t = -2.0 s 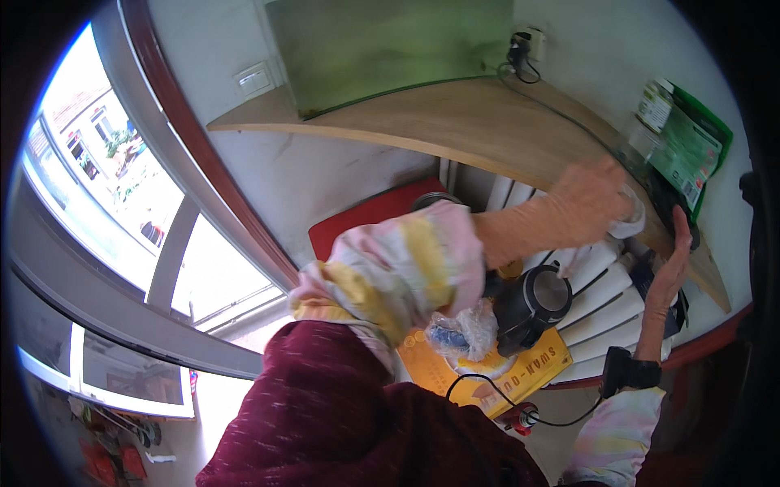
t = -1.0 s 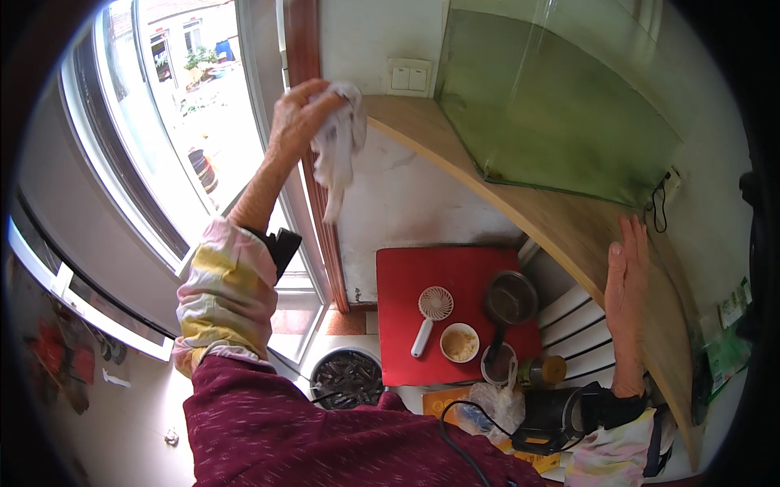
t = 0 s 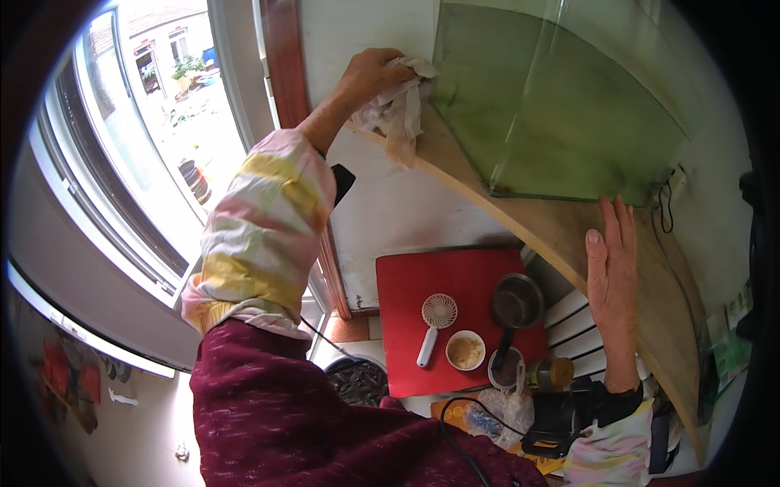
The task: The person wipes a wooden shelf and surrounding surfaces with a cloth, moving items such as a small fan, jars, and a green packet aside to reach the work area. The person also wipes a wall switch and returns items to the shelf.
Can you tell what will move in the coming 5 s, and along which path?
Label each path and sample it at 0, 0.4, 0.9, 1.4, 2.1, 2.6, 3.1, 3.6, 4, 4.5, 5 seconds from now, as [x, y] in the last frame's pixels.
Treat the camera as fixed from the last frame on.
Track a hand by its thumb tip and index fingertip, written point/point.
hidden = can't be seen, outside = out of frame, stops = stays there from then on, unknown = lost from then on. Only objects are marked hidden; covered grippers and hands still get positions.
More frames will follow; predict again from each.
white cleaning cloth: [400, 103] [409, 127] [442, 139] [371, 108] [400, 114] [389, 110] [367, 131] [385, 114] [382, 116] stops
left hand: [416, 80]/[410, 68] [435, 110]/[418, 102] [447, 145]/[434, 135] [366, 78]/[363, 60] [394, 122]/[406, 93] [382, 122]/[389, 105] [392, 114]/[403, 79] [397, 109]/[407, 74] [400, 109]/[409, 73] [401, 109]/[408, 72] [402, 111]/[407, 87]
right hand: [594, 231]/[609, 202] [593, 237]/[608, 205] [529, 226]/[528, 202] [450, 203]/[446, 164] [439, 199]/[438, 177] [426, 196]/[427, 169] [433, 204]/[433, 168] stops

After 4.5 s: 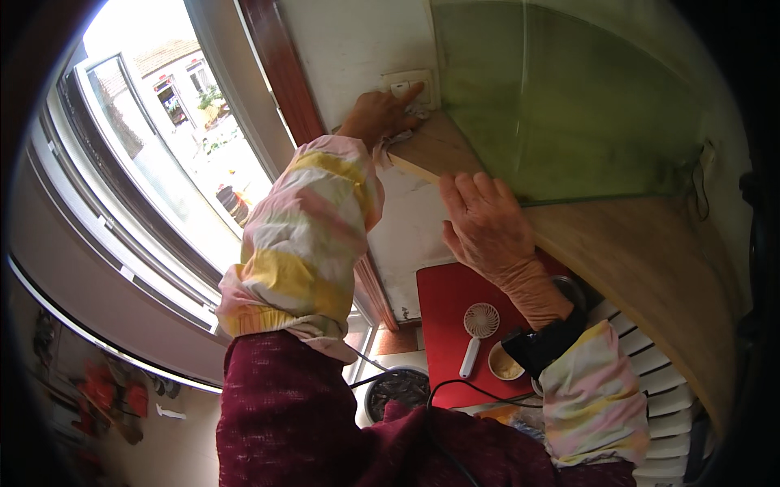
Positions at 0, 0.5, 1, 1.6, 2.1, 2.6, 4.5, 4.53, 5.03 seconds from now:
white cleaning cloth: [396, 134] [399, 136] [389, 143] [394, 140] [397, 137] [393, 138] [438, 207] [439, 214] [375, 136]
left hand: [417, 121]/[418, 83] [417, 124]/[419, 98] [416, 124]/[423, 92] [414, 119]/[419, 83] [413, 122]/[419, 89] [413, 120]/[416, 81] [439, 187]/[452, 176] [435, 190]/[449, 179] [353, 73]/[357, 67]
right hand: [456, 224]/[451, 181] [456, 225]/[452, 179] [455, 224]/[452, 180] [454, 222]/[450, 178] [453, 222]/[450, 178] [454, 219]/[454, 179] [453, 229]/[458, 223] [457, 229]/[460, 225] [458, 225]/[452, 196]

